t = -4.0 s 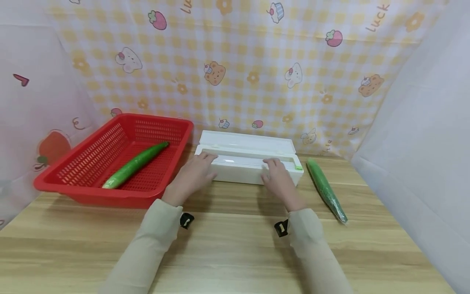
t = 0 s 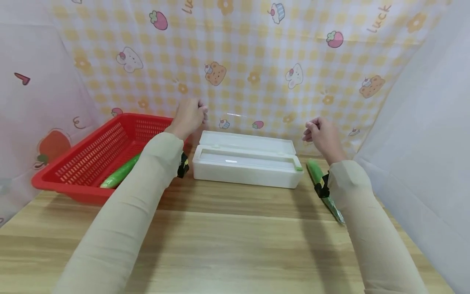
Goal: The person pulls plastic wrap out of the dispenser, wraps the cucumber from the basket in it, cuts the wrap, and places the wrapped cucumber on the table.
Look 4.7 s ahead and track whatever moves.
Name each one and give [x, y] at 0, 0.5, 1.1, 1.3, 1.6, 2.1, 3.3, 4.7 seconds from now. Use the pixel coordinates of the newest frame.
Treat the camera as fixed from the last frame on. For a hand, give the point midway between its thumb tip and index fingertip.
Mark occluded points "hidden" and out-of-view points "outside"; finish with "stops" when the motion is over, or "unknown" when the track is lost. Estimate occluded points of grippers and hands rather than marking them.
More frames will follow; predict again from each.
clear plastic wrap sheet: [251, 139] [254, 131] [256, 123] [256, 125] [257, 136] [254, 172] [247, 209] [246, 211]
left hand: [204, 109] [202, 95] [200, 82] [199, 87] [193, 108] [185, 175] [187, 246] [178, 260]
right hand: [305, 124] [310, 109] [320, 99] [324, 105] [329, 127] [328, 192] [301, 257] [303, 268]

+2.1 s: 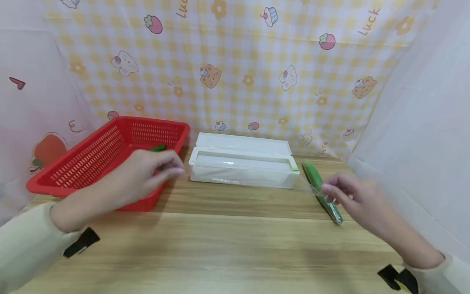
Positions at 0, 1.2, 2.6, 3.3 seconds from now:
clear plastic wrap sheet: [248, 172] [243, 209] [242, 212] [240, 204]
left hand: [179, 176] [183, 248] [174, 261] [170, 192]
right hand: [320, 191] [296, 257] [299, 268] [212, 229]

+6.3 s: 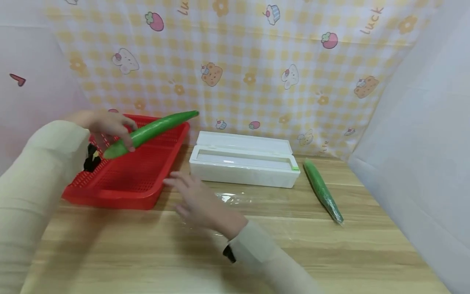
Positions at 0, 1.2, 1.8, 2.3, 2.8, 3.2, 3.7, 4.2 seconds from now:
green cucumber: [151, 131] [245, 205] stops
left hand: [132, 140] [217, 206] [217, 210] [219, 210] [221, 210] [223, 223] [222, 213] [223, 209]
right hand: [165, 193] [273, 210] [269, 216] [262, 220] [251, 237] [252, 228] [253, 214] [269, 218]

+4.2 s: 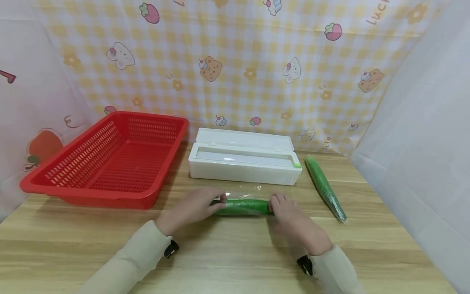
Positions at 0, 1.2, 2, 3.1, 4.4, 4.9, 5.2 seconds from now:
left hand: [223, 208] [208, 203] [210, 200] [204, 187] [219, 205] [216, 205] [215, 203]
right hand: [271, 217] [285, 205] [285, 201] [253, 207] [264, 207] [266, 206] [270, 205]

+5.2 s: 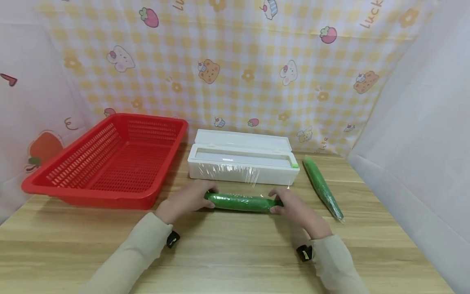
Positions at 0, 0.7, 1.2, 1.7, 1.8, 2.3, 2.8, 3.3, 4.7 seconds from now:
green cucumber: [242, 203] [241, 198] [242, 196] [243, 194] [243, 193] [244, 190] [245, 194] [249, 198] [243, 199]
clear plastic wrap sheet: [242, 194] [241, 191] [243, 189] [243, 188] [243, 187] [244, 185] [245, 186] [250, 188] [242, 191]
left hand: [214, 203] [210, 195] [209, 192] [205, 189] [205, 188] [205, 188] [205, 186] [209, 187] [292, 176]
right hand: [268, 204] [269, 197] [269, 198] [271, 194] [271, 193] [273, 191] [285, 179] [288, 176] [290, 179]

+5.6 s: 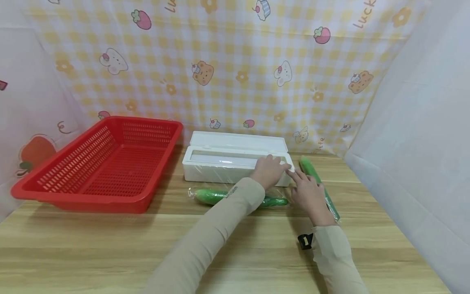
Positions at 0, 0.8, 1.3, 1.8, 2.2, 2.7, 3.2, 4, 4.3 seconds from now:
green cucumber: [223, 198] [223, 198] [223, 198] [223, 198] [223, 198] [236, 203] [238, 206] [236, 220] [236, 220]
clear plastic wrap sheet: [222, 189] [222, 189] [222, 189] [222, 189] [222, 189] [236, 196] [237, 198] [236, 215] [235, 215]
small green slide cutter: hidden [242, 163] [193, 160] [189, 160] stops
left hand: [283, 170] [236, 165] [190, 161] [185, 160] [219, 183] [222, 200] [224, 204] [222, 218] [223, 215]
right hand: [289, 179] [289, 181] [288, 181] [288, 181] [286, 178] [271, 175] [258, 207] [261, 216] [261, 218]

